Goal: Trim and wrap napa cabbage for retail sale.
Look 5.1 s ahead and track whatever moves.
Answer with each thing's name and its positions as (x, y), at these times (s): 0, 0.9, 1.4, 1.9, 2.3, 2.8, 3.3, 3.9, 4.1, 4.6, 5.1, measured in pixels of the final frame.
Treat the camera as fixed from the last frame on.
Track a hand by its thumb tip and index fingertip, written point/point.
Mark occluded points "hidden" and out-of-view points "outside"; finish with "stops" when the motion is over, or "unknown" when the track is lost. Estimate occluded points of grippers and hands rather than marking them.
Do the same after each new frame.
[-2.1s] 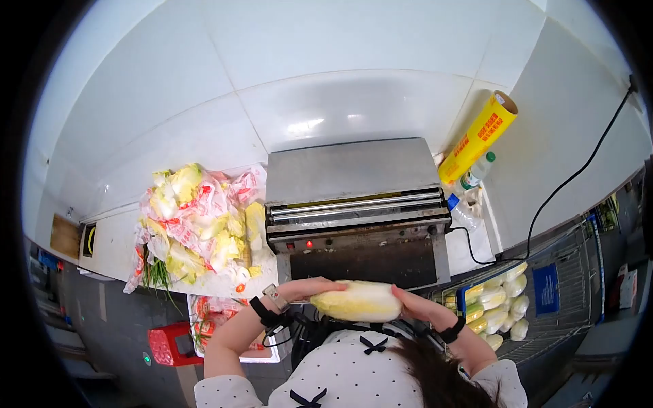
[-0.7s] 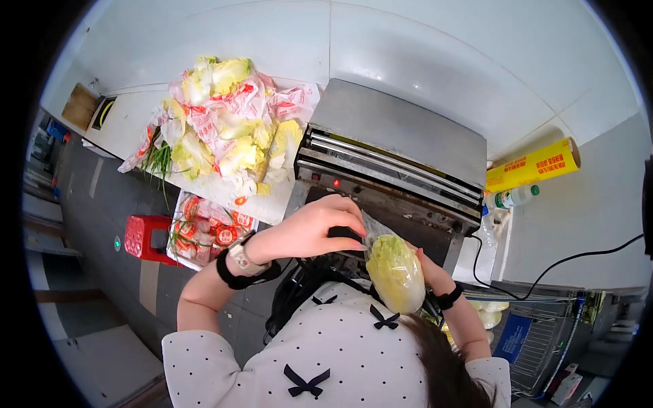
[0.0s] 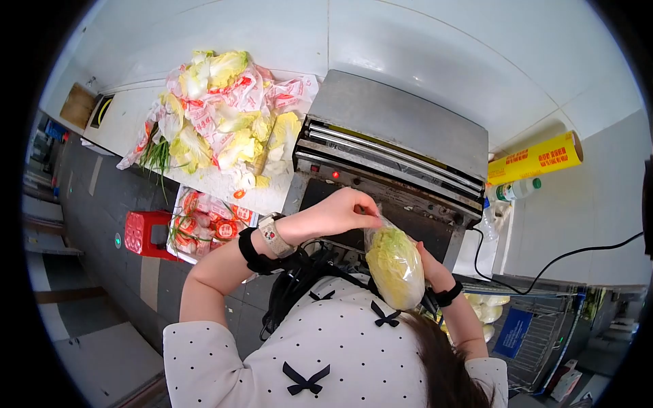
napa cabbage in clear film: (395, 267) (393, 265) (399, 269) (415, 266) (410, 245) (391, 218) (360, 115) (400, 92) (391, 93) (345, 93) (296, 89)
left hand: (382, 225)/(378, 221) (391, 193)/(364, 192) (418, 224)/(398, 225) (392, 243)/(413, 231) (442, 206)/(443, 185) (391, 150)/(414, 165) (317, 76)/(351, 72) (317, 65)/(369, 56) (313, 66)/(368, 58) (263, 81)/(319, 56) (223, 92)/(264, 59)
right hand: (419, 238)/(385, 233) (407, 248)/(382, 236) (409, 249)/(402, 234) (425, 244)/(408, 234) (439, 219)/(414, 205) (425, 183)/(399, 177) (499, 162)/(442, 105) (502, 154)/(457, 101) (508, 162)/(466, 94) (387, 148)/(414, 144) (495, 241)/(492, 224)

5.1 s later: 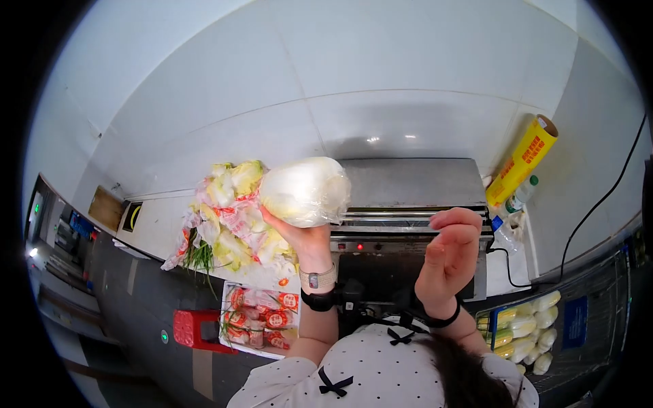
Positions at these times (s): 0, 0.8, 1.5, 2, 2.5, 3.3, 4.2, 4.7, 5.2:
napa cabbage in clear film: (306, 192) (292, 207) (298, 203) (316, 203) (336, 206) (343, 214) (354, 226) (353, 220) (350, 219)
left hand: (259, 204)/(279, 175) (246, 225)/(263, 184) (258, 216)/(271, 180) (275, 207)/(293, 177) (297, 214)/(319, 186) unknown
right hand: (432, 243)/(433, 235) (370, 209)/(368, 208) (366, 206)/(372, 180) (380, 199)/(389, 178) (385, 177)/(395, 157) (377, 235)/(371, 205) (377, 259)/(376, 258) (400, 260)/(394, 231) (375, 254)/(392, 198)

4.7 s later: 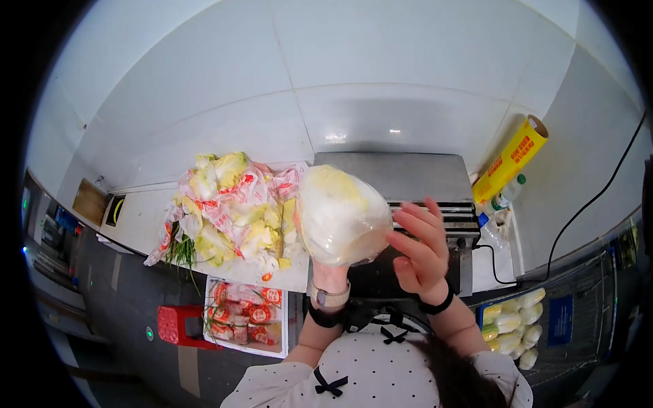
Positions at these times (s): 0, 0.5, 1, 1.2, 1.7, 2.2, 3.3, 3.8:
napa cabbage in clear film: (344, 215) (339, 214) (359, 215) (374, 213) (437, 243) (475, 273) (547, 336) (538, 345)
right hand: (393, 258)/(387, 228) (367, 252)/(384, 193) (450, 206)/(409, 186) (399, 276)/(404, 223) (448, 270)/(478, 244) (544, 306)/(547, 292) (554, 348)/(548, 341) (546, 352)/(541, 350)

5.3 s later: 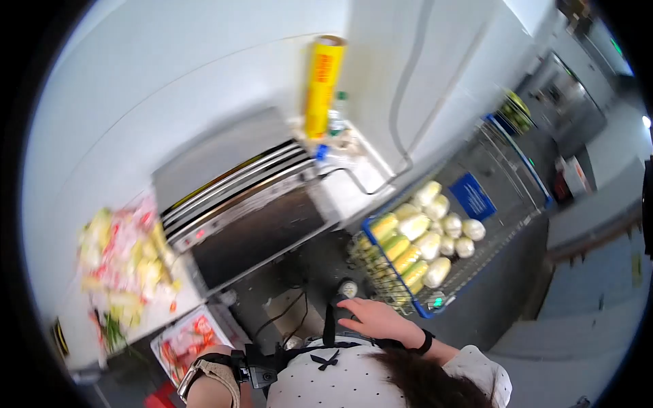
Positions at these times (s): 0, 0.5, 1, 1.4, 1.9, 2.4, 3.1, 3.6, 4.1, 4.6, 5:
napa cabbage in clear film: (473, 230) (473, 230) (473, 230) (473, 230) (473, 230) (473, 230) (473, 223) (473, 221) (475, 217) (458, 209) (455, 207)

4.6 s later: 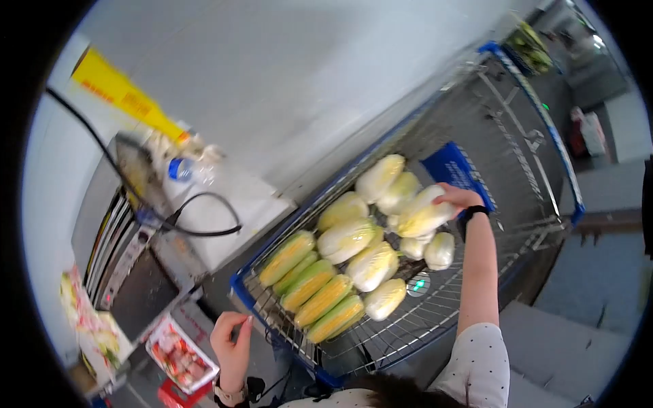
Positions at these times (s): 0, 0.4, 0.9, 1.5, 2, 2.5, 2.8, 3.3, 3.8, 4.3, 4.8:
napa cabbage in clear film: (424, 212) (426, 199) stops
napa cabbage in red and white wrapper: (169, 337) (169, 337) (169, 337) (169, 337) (169, 337) (169, 337) (169, 337) (169, 340) (170, 342) (171, 393) outside
left hand: (247, 321)/(244, 321) (224, 331)/(223, 330) (167, 386)/(163, 381) outside outside outside outside (210, 397)/(210, 397) (205, 401)/(206, 402) outside outside
right hand: (433, 202)/(433, 187) (441, 196)/(441, 184) (376, 355)/(368, 329) outside outside (172, 367)/(166, 359) (172, 351)/(163, 348) (176, 345)/(162, 341) (175, 349)/(162, 341) (167, 402)/(163, 387) outside

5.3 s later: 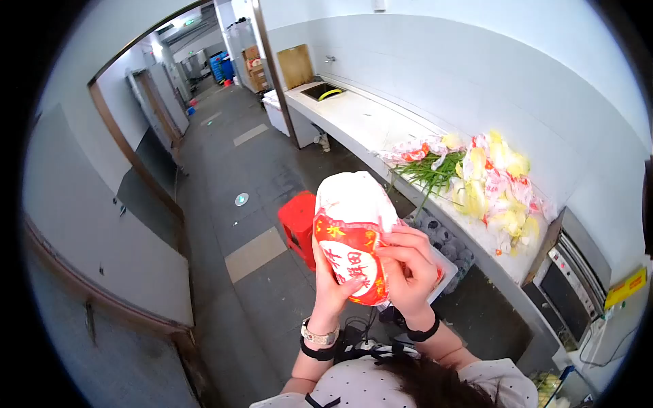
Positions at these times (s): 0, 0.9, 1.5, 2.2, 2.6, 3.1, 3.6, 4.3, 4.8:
napa cabbage in red and white wrapper: (354, 239) (359, 254) (353, 252) (319, 255) (365, 257) (469, 261) (539, 247) (536, 224) (498, 180)
left hand: (363, 276)/(323, 228) (329, 272)/(340, 248) (343, 287)/(315, 247) (278, 278)/(297, 250) (335, 285)/(349, 254) (450, 262)/(446, 246) (521, 246)/(523, 239) (536, 220)/(529, 210) (495, 176)/(488, 171)
right hand: (384, 254)/(381, 251) (417, 274)/(413, 282) (389, 258)/(388, 236) (446, 242)/(471, 214) (390, 303)/(413, 245) (478, 306)/(508, 262) (563, 277)/(569, 266) (532, 256)/(533, 253) (515, 241)/(518, 238)

